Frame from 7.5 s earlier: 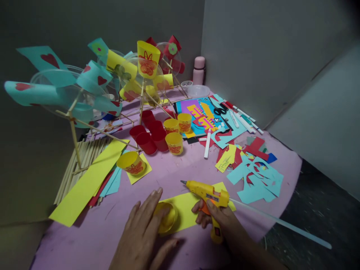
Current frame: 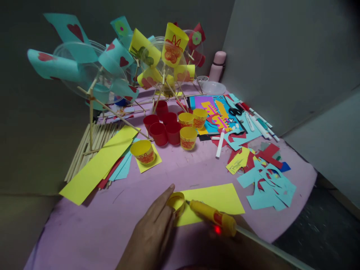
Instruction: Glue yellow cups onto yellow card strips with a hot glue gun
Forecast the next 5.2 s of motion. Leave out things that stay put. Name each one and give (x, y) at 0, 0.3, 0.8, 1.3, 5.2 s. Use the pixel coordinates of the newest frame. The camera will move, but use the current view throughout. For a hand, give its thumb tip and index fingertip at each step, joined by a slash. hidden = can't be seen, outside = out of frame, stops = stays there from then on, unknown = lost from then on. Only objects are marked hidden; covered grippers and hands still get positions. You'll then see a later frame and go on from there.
left hand: (173, 217)/(178, 206) (175, 221)/(176, 216) (177, 222)/(180, 218) (173, 222)/(180, 220) (119, 177)/(119, 161)

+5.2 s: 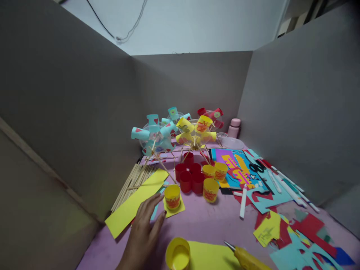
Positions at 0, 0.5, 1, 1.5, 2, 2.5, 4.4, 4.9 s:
yellow paper cup with red drawing: (211, 190) (213, 188) (211, 204) (208, 201) stops
left hand: (162, 212)/(163, 198) (207, 196)/(217, 186) (207, 211)/(216, 216) (228, 269)/(237, 255) outside outside unknown

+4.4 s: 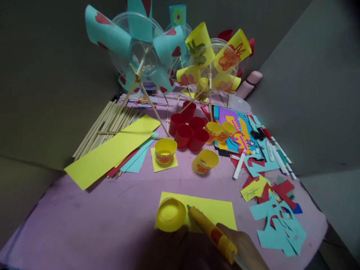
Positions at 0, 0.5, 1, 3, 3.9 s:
yellow hot glue gun: (214, 234) (216, 232) (219, 229) (225, 244) (213, 232)
right hand: (208, 250)/(216, 251) (209, 246)/(217, 251) (211, 242)/(219, 249) (215, 262)/(220, 264) (205, 248)/(216, 255)

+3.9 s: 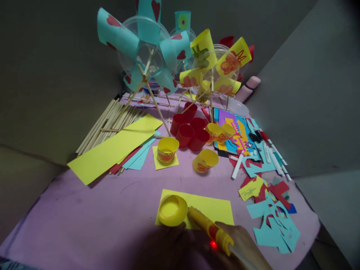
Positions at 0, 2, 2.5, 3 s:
yellow hot glue gun: (211, 229) hidden (212, 218) (210, 221)
left hand: (187, 252)/(189, 240) (176, 246)/(186, 237) (188, 256)/(189, 237) (190, 259)/(191, 239)

